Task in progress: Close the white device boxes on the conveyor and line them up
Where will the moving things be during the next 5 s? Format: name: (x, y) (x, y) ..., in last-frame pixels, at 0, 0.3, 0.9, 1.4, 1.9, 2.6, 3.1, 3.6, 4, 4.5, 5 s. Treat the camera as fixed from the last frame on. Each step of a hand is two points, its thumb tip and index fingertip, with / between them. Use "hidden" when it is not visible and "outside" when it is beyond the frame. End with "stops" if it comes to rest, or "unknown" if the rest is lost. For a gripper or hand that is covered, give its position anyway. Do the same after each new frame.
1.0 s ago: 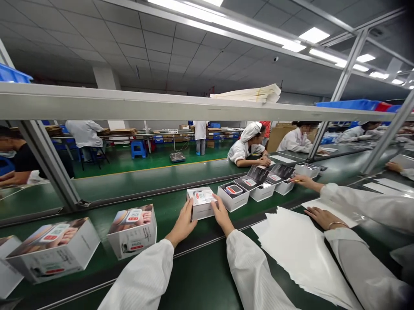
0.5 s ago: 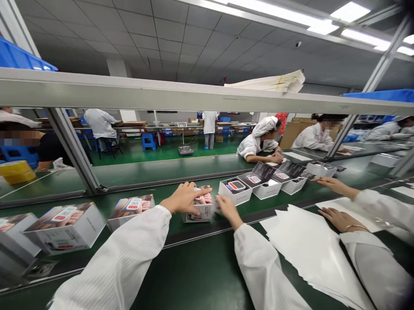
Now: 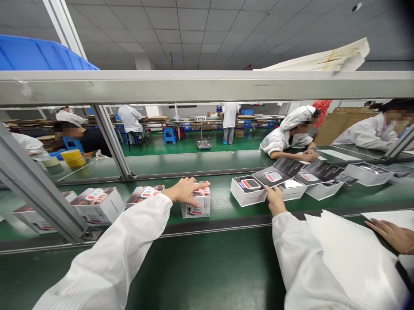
white device box with printed lid: (196, 201) (121, 206) stops
white device box with printed lid: (248, 189) (243, 191) (233, 193) (214, 201) (208, 203) (171, 201) stops
white device box with printed lid: (291, 189) (291, 189) (291, 189) (261, 188) (255, 189) (243, 189) (235, 198) (213, 201) (201, 198) stops
white device box with printed lid: (323, 187) (323, 187) (323, 187) (323, 187) (323, 187) (323, 187) (323, 187) (266, 189) (263, 190) (255, 191) (245, 198)
left hand: (200, 207)/(209, 184) (227, 196)/(233, 176) (219, 204)/(232, 185) (215, 205)/(219, 181) (205, 207)/(209, 182) (232, 202)/(233, 183) (230, 205)/(241, 180) (211, 207)/(218, 181) (233, 198)/(239, 177) (238, 206)/(237, 184) (237, 206)/(244, 179)
right hand: (265, 185)/(265, 183) (254, 193)/(252, 186) (245, 187)/(241, 185) (272, 189)/(275, 186) (274, 187)/(269, 186) (249, 193)/(249, 186) (241, 189)/(235, 189) (284, 183)/(283, 186) (273, 189)/(274, 181) (257, 192)/(253, 185) (247, 191)/(243, 188)

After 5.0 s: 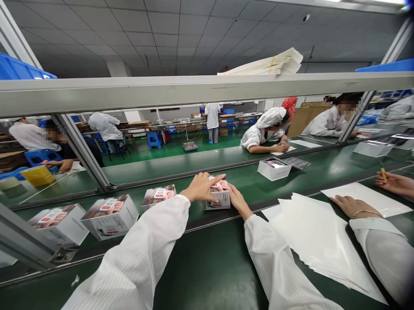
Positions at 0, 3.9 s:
white device box with printed lid: (217, 194) (125, 219)
white device box with printed lid: (274, 169) (223, 183)
left hand: (218, 203)/(223, 176) (226, 240)/(225, 220)
right hand: (228, 187)/(225, 185) (240, 176)/(240, 176)

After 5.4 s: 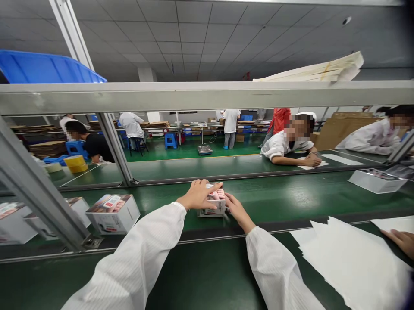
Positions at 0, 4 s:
white device box with printed lid: (212, 201) (123, 210)

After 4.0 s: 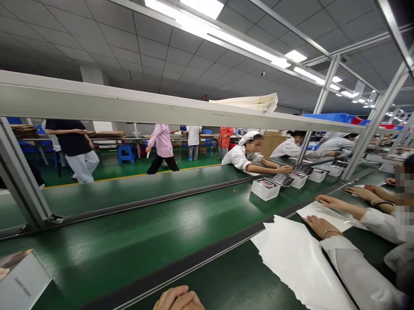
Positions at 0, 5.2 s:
white device box with printed lid: (265, 188) (210, 207)

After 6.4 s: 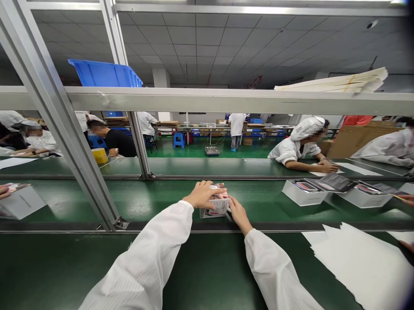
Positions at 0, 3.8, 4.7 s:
white device box with printed lid: (213, 202) (136, 195) (136, 195)
white device box with printed lid: (304, 191) (304, 191) (232, 193)

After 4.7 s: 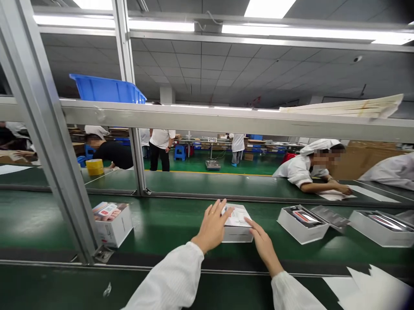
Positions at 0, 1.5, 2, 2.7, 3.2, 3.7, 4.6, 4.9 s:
white device box with printed lid: (236, 223) (204, 225) (204, 225) (204, 225) (204, 225) (204, 225) (204, 225) hidden
white device box with printed lid: (302, 224) (276, 220) (271, 224) (255, 230) (231, 234) (201, 225) stops
left hand: (219, 224)/(230, 208) (212, 245)/(226, 223) (243, 237)/(258, 215) (236, 242)/(250, 213) (222, 240)/(232, 214) (246, 304)/(259, 280) outside/(255, 289) outside/(255, 287)
right hand: (251, 228)/(246, 218) (295, 214)/(293, 220) (283, 232)/(279, 221) (258, 216)/(250, 212) (244, 238)/(238, 234) (249, 241)/(242, 241) (245, 245)/(239, 244) (245, 243)/(238, 243)

